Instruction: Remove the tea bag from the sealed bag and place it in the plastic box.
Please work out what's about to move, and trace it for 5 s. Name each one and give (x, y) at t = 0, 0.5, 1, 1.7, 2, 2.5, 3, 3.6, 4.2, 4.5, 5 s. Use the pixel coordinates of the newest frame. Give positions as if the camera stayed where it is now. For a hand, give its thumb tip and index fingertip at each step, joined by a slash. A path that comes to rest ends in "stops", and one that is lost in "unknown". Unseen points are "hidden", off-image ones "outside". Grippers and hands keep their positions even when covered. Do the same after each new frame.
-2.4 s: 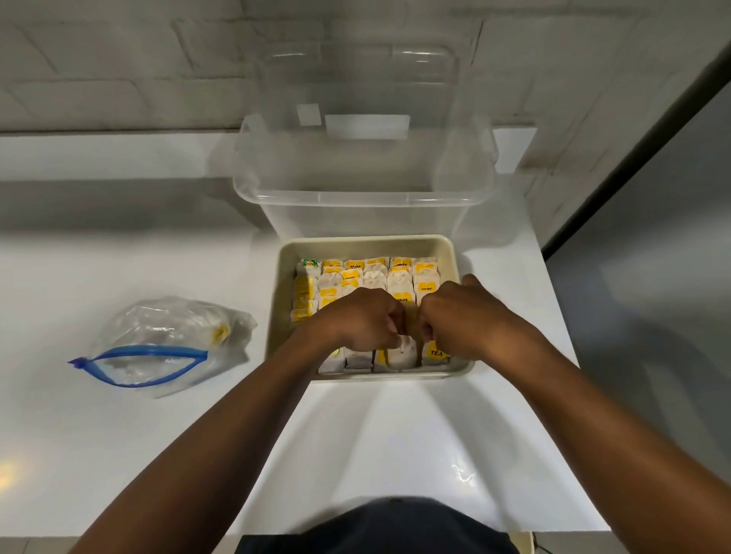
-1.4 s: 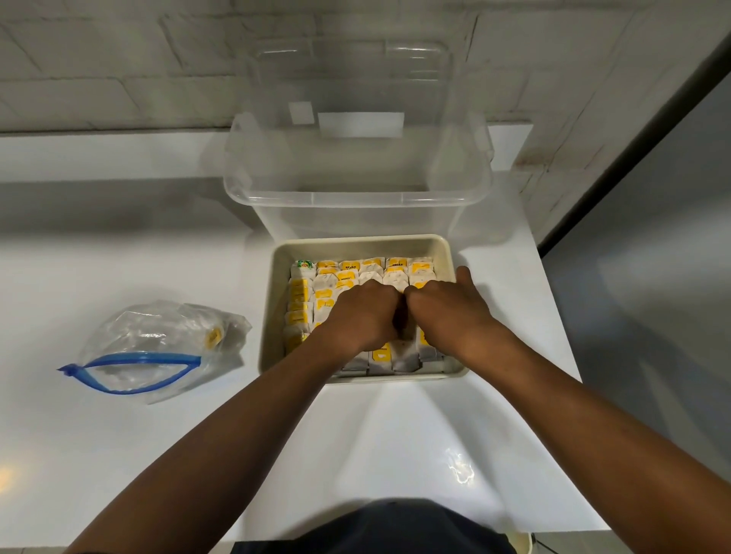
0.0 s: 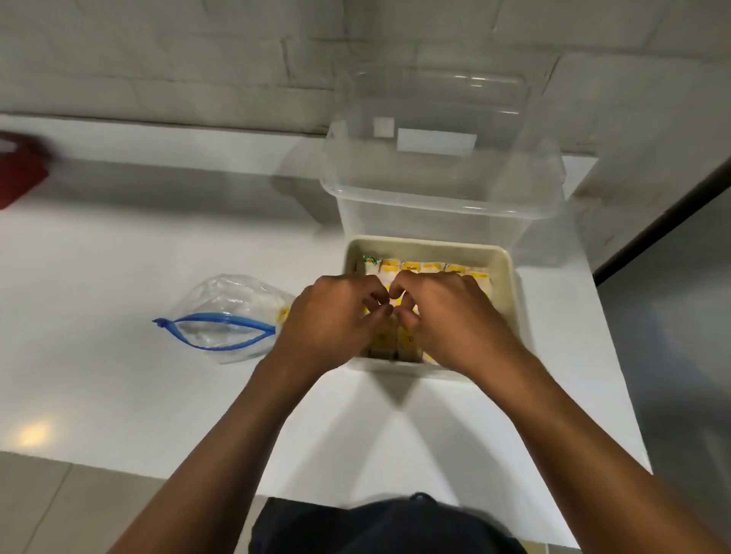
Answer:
clear zip bag with blue seal: (226, 316) (226, 316) (220, 317) (214, 305) (221, 303) (225, 326) stops
tea bag with yellow tag: (282, 314) (282, 314) (282, 314) (252, 313) (237, 312) (212, 311) (206, 312) (164, 305) (177, 305) (185, 290) (205, 288)
left hand: (381, 305)/(381, 301) (200, 351)/(219, 336) (209, 384)/(229, 360) (207, 366)/(214, 315) (195, 341)/(212, 309) (201, 323)/(216, 305) (189, 319)/(196, 317) (161, 312)/(153, 300) (158, 305)/(164, 299) (160, 287)/(161, 283) (181, 279)/(203, 274)
right hand: (391, 306)/(383, 295) (219, 354)/(200, 326) (239, 335)/(248, 307) (251, 320)/(240, 325) (243, 321)/(232, 312) (201, 306)/(186, 300) (205, 307)/(195, 293) (198, 307)/(193, 298) (160, 311)/(175, 281) (168, 294)/(173, 295) (200, 322)/(194, 292)

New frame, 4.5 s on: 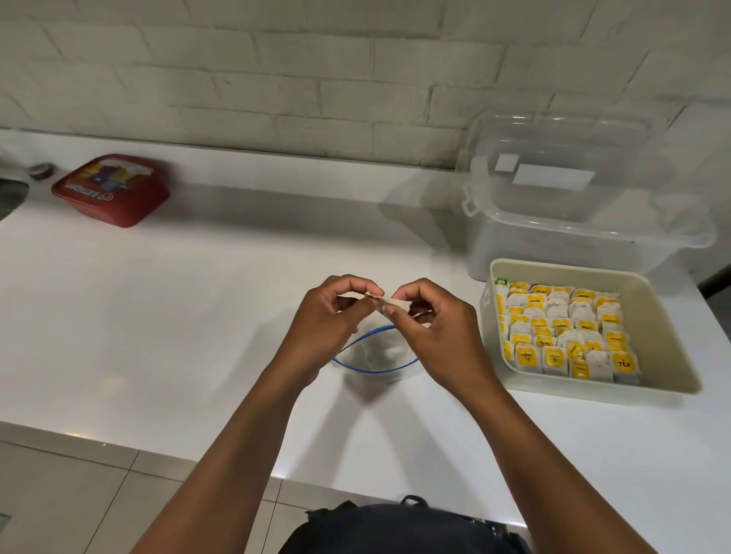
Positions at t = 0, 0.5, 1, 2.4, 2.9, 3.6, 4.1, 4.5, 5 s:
tea bag with yellow tag: (388, 303) (404, 301) (493, 309) (510, 361) (519, 360) (513, 363) (515, 361) (513, 362) hidden
left hand: (374, 298)/(381, 294) (396, 292)/(409, 288) (496, 318)/(496, 301) (513, 314)/(521, 306) (513, 318)/(520, 312) (513, 323)/(520, 318) (506, 326)/(514, 317) (494, 331)/(512, 323) (522, 353)/(531, 343)
right hand: (387, 304)/(394, 306) (412, 332)/(407, 304) (509, 307)/(505, 303) (515, 355)/(523, 357) (525, 352)/(522, 353) (518, 355)/(532, 378) (524, 349)/(532, 371) (530, 354)/(526, 376) (547, 342)/(533, 344)

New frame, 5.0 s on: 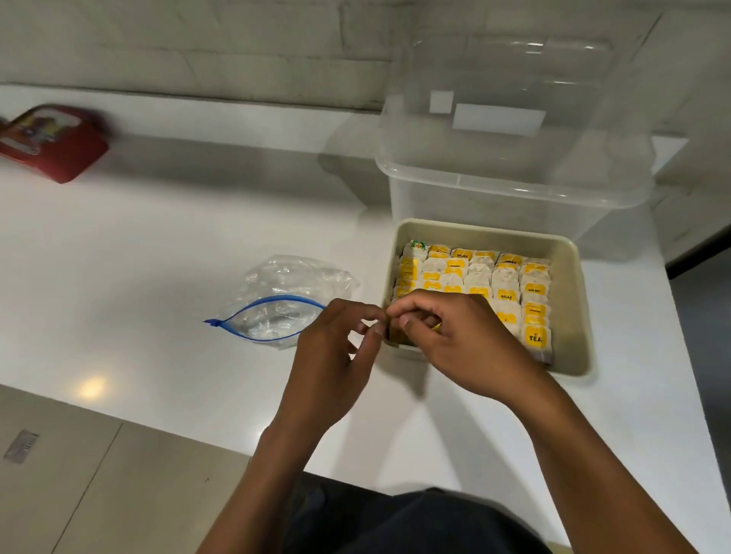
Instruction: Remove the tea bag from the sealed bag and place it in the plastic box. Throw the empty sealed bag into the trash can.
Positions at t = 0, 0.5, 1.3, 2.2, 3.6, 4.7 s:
clear zip bag with blue seal: (286, 299) (286, 299) (248, 319) outside outside (548, 544)
left hand: (376, 326)/(385, 315) (237, 339)/(231, 292) (202, 302)/(209, 292) outside outside (552, 550)/(562, 534)
right hand: (402, 315)/(387, 317) (301, 342)/(289, 285) (244, 319)/(277, 302) outside outside (541, 553)/(563, 548)

